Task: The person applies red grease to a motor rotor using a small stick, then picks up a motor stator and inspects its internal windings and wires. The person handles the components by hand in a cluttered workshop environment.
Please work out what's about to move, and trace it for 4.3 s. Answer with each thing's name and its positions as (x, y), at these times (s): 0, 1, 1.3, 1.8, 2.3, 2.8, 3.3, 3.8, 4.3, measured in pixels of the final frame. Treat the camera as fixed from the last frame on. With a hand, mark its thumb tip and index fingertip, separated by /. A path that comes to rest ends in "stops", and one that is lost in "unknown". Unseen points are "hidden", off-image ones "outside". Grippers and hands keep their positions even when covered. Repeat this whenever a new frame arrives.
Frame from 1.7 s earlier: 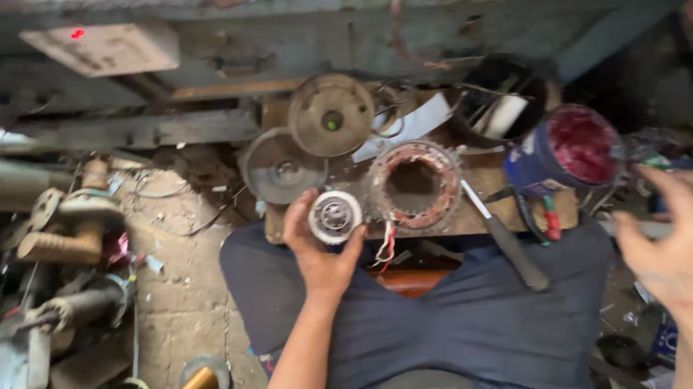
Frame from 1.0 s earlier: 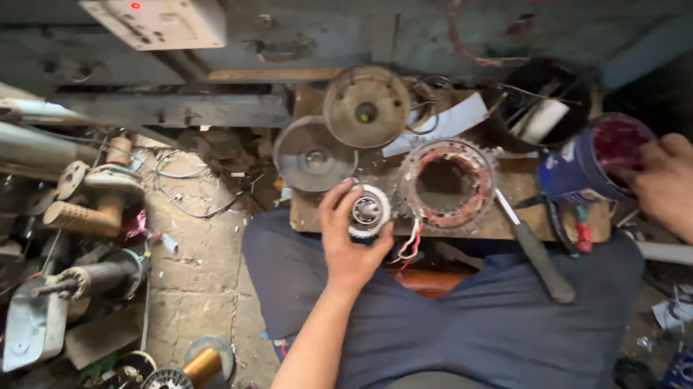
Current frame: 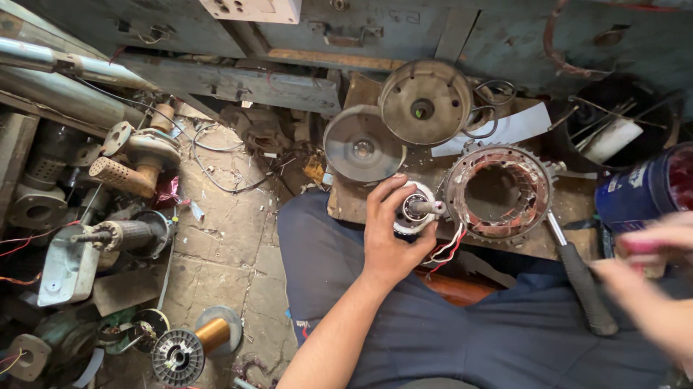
right hand: (610, 284)/(631, 246) (491, 257)/(464, 220) (450, 257)/(450, 208) (478, 247)/(461, 209) (463, 247)/(445, 215) (448, 257)/(441, 211) (448, 249)/(443, 210) (454, 253)/(445, 207) (459, 250)/(452, 199)

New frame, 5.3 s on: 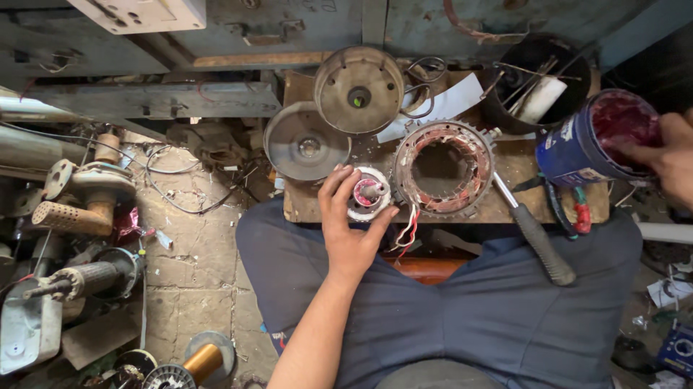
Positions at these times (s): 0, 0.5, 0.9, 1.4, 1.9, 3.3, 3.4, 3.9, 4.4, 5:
motor rotor with shaft and bearing: (366, 194) (362, 192) (364, 194) (358, 193) (360, 191) (359, 194) (360, 193) (361, 196) (356, 195) (352, 198)
blue tub of red grease: (598, 140) (583, 145) (564, 150) stops
left hand: (393, 208)/(356, 174) (390, 207)/(354, 173) (393, 208)/(353, 174) (391, 208)/(346, 185) (392, 208)/(351, 174) (385, 209)/(351, 180) (387, 209)/(352, 176) (388, 210)/(358, 176) (384, 218)/(335, 177) (377, 222)/(317, 181)

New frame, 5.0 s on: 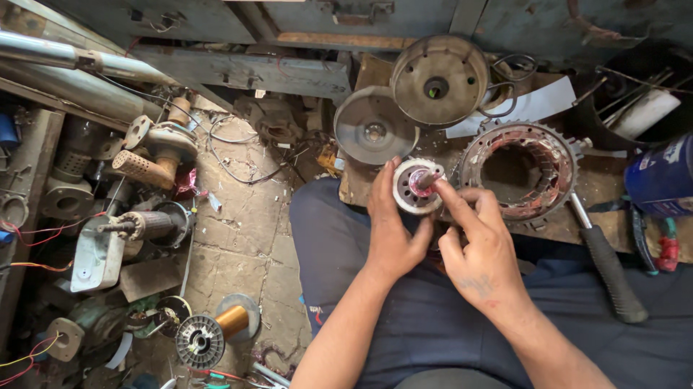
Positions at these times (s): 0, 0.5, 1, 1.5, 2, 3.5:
motor rotor with shaft and bearing: (419, 185) (423, 187) (428, 183) (425, 181) (430, 184) (484, 166)
blue tub of red grease: (663, 177) (663, 177) (663, 177) (663, 177) (663, 177) outside
left hand: (435, 216)/(384, 163) (433, 213)/(409, 166) (436, 211)/(405, 171) (432, 210)/(392, 167) (445, 216)/(390, 167) (533, 327)/(493, 295)
right hand: (453, 231)/(439, 181) (455, 228)/(440, 178) (458, 231)/(449, 179) (443, 256)/(431, 212) outside (683, 242)/outside

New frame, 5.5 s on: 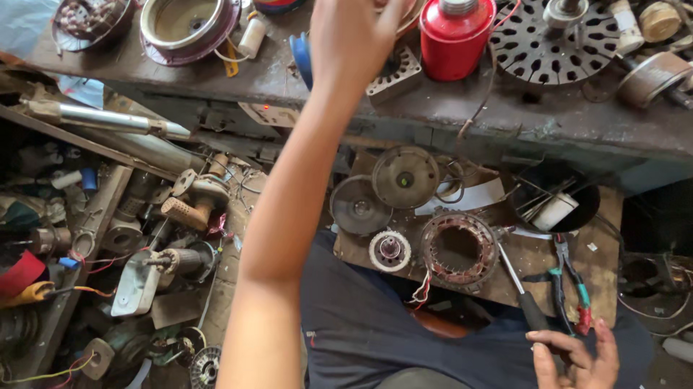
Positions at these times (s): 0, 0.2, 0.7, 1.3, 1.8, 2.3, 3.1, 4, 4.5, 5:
round metal motor end cover with holes: (405, 177) (405, 177) (405, 177) (402, 178) (367, 179) (354, 260) (307, 285) (356, 332) (366, 341) (361, 341)
motor stator with copper windings and lead wires: (458, 250) (458, 250) (458, 250) (458, 250) (458, 250) (458, 250) (458, 250) (464, 284) (450, 281) (446, 274)
left hand: outside/(381, 6) (387, 155)/(378, 142) (375, 192)/(359, 182) (375, 175)/(369, 170) (332, 181)/(330, 165) (302, 254)/(343, 228) (263, 276)/(330, 242) (310, 311)/(358, 306) (325, 319)/(368, 318) (318, 328)/(378, 300)
right hand: (541, 346)/(602, 331) (525, 350)/(584, 335) (425, 324)/(401, 298) (415, 320)/(403, 294) (455, 307)/(462, 284) (479, 298)/(479, 273) (511, 291)/(530, 277) (484, 281)/(516, 257) (464, 278)/(516, 237) (474, 286)/(495, 260)

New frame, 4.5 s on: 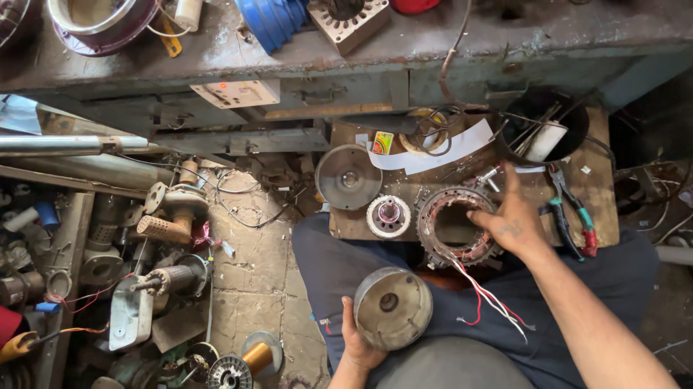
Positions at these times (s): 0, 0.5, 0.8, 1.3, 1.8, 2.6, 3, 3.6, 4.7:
round metal motor end cover with holes: (392, 308) (394, 312) (385, 302) (399, 293) (412, 303) (418, 296) (417, 292) (461, 241) (468, 266)
left hand: (343, 298)/(386, 286) (342, 311)/(394, 264) (324, 308)/(380, 247) (336, 315)/(399, 249) (364, 340)/(389, 248) (378, 287)/(405, 251) (368, 304)/(410, 256) (477, 289)/(484, 214) (474, 316)/(497, 280)
right hand: (473, 218)/(514, 162) (488, 222)/(505, 189) (469, 298)/(440, 285) (493, 284)/(491, 270) (434, 270)/(431, 255) (432, 268)/(427, 252) (499, 278)/(509, 267) (487, 335)/(477, 319) (532, 255)/(518, 252)

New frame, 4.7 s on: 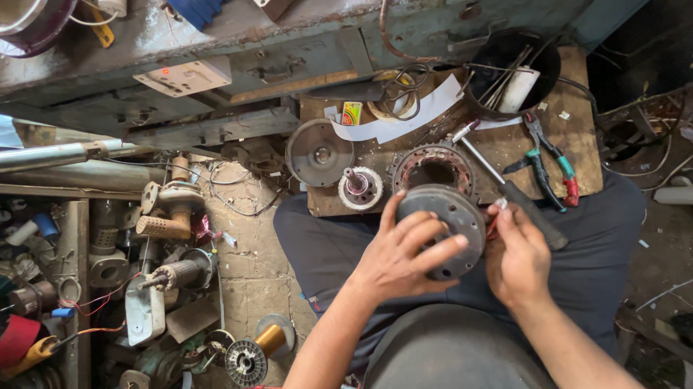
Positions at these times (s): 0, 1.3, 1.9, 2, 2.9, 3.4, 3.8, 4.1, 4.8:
round metal motor end cover with holes: (440, 231) (421, 244) (456, 226) (455, 225) (395, 247) (391, 247) (397, 244) (393, 223) (425, 209)
left hand: (451, 280)/(466, 243) (446, 281)/(408, 236) (476, 290)/(428, 205) (475, 284)/(431, 206) (390, 297)/(386, 232) (346, 278)/(392, 242) (388, 282)/(382, 226) (425, 263)/(367, 210) (459, 258)/(407, 193)
right hand: (509, 211)/(495, 210) (526, 249)/(496, 233) (495, 232)/(491, 215) (495, 229)/(493, 209) (421, 266)/(419, 255) (403, 265)/(391, 258) (405, 256)/(400, 247) (419, 249)/(414, 241) (441, 247)/(427, 212)

